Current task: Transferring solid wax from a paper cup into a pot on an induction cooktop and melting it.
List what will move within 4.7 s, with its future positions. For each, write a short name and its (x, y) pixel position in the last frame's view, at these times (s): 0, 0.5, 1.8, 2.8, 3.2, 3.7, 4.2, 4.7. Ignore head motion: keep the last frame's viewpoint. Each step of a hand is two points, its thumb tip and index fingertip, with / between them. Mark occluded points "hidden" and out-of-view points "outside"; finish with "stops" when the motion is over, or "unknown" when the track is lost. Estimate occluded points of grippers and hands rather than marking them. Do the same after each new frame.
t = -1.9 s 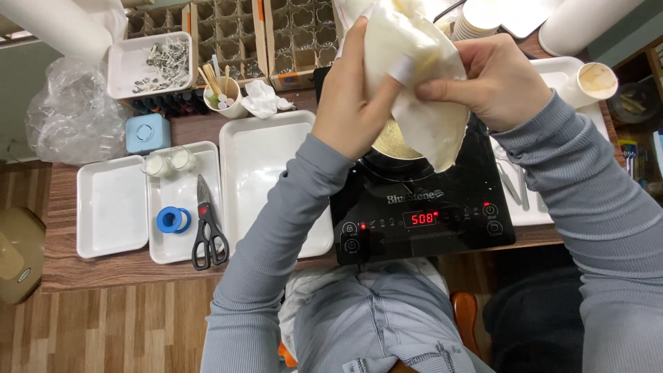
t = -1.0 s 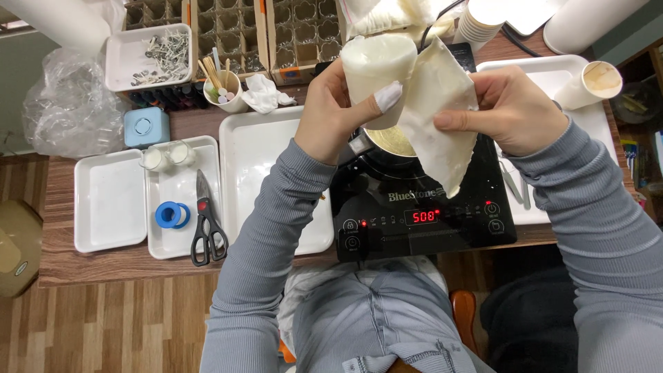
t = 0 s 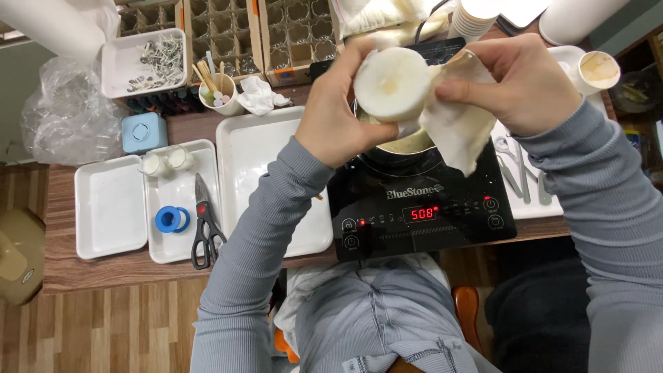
white wax block: (393, 85) (394, 102) (397, 112) (412, 78) (404, 73) (383, 68) (392, 89) (397, 98)
torn paper cup wall: (459, 112) (463, 116) (468, 117) (467, 141) (453, 135) (456, 101) (482, 143) (491, 136)
left hand: (409, 129)/(388, 44) (402, 134)/(405, 63) (396, 139)/(408, 76) (420, 111)/(401, 53) (407, 105)/(395, 39) (409, 93)/(382, 28) (408, 125)/(395, 57) (395, 133)/(403, 57)
right hand: (444, 92)/(439, 83) (442, 95)/(440, 88) (468, 93)/(460, 90) (463, 83)/(463, 91) (458, 68)/(461, 80) (429, 100)/(448, 57) (434, 121)/(433, 100) (448, 128)/(441, 107)

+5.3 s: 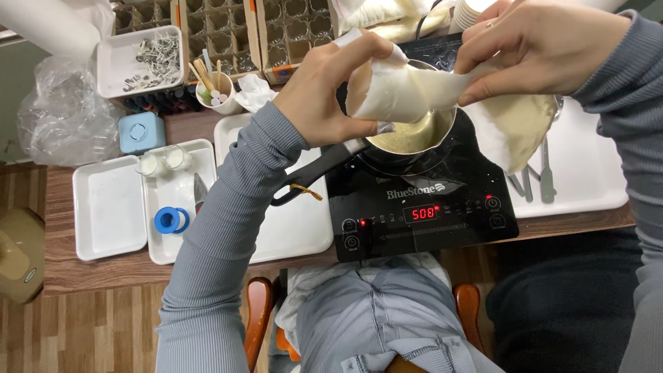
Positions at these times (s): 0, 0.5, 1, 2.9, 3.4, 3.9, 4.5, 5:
torn paper cup wall: (504, 116) (514, 113) (524, 112) (506, 55) (450, 69) (546, 125) (602, 157) (572, 156)
left hand: (387, 128)/(390, 57) (369, 139)/(384, 67) (372, 139)/(370, 66) (404, 117)/(387, 55) (398, 113)/(376, 57) (394, 115)/(375, 63) (393, 122)/(378, 70) (395, 121)/(384, 67)
right hand: (472, 109)/(464, 82) (481, 98)/(477, 76) (493, 90)/(485, 65) (592, 26)/(587, 17) (522, 9)/(489, 5) unknown

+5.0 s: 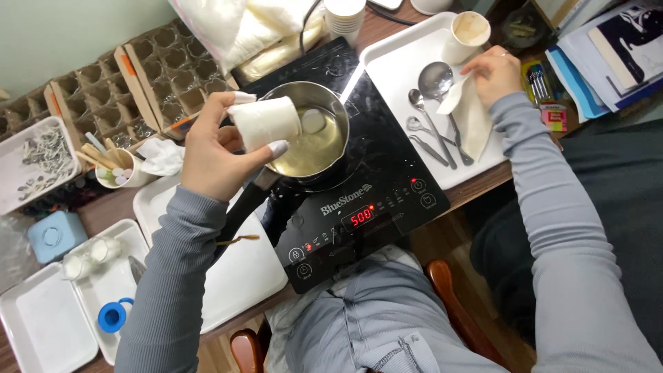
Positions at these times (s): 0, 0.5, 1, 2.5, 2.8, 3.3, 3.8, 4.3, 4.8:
white wax block: (266, 123) (267, 124) (271, 129) (252, 125) (252, 122) (252, 128) (242, 117) (234, 111) (239, 109)
torn paper cup wall: (469, 112) (471, 106) (453, 115) stops
left hand: (282, 147)/(251, 100) (282, 148)/(253, 102) (285, 154)/(255, 105) (266, 153)/(236, 100) (268, 151)/(234, 99) (262, 155)/(239, 104) (248, 134)/(236, 99) (235, 126)/(229, 90) (229, 127)/(229, 87)
right hand: (480, 75)/(467, 74) (476, 77)/(459, 59) (481, 76)/(482, 49) (287, 138)/(284, 109) (291, 129)/(298, 123) (291, 135)/(294, 132) (283, 127)/(294, 119) (279, 111)/(288, 105) (293, 104)/(284, 112)

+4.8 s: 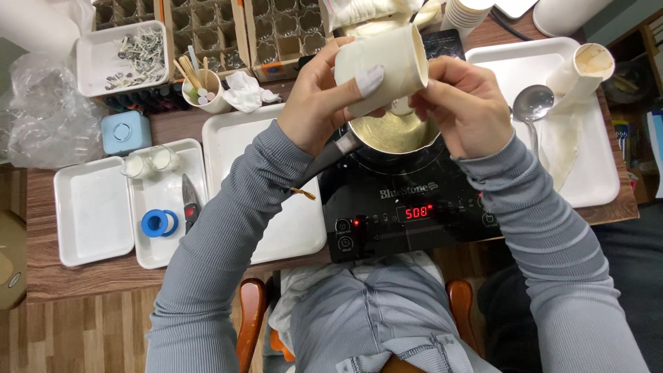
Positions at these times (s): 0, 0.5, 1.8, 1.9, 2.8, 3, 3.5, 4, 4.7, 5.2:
white wax block: (378, 68) (391, 93) (394, 78) (375, 63) (410, 105) (408, 108) (403, 116) stops
round paper cup bottom: (420, 56) (431, 94) (438, 67) (447, 51) (523, 90) (531, 92) (589, 100) (572, 144) (535, 153) hidden
left hand: (370, 81)/(372, 44) (395, 126)/(380, 52) (404, 110)/(367, 38) (401, 97)/(355, 34) (390, 122)/(391, 95) (399, 115)/(402, 101) (410, 90)/(413, 75) (378, 96)/(391, 89) (381, 127)/(395, 105) (373, 140)/(386, 111)
right hand: (426, 81)/(414, 87) (416, 95)/(405, 100) (435, 57)/(434, 75) (452, 36)/(445, 61) (533, 74)/(516, 89) (538, 78)/(523, 94) (593, 88)/(575, 107) (589, 136)/(595, 140) (547, 120)/(556, 111) (489, 114)/(503, 96)

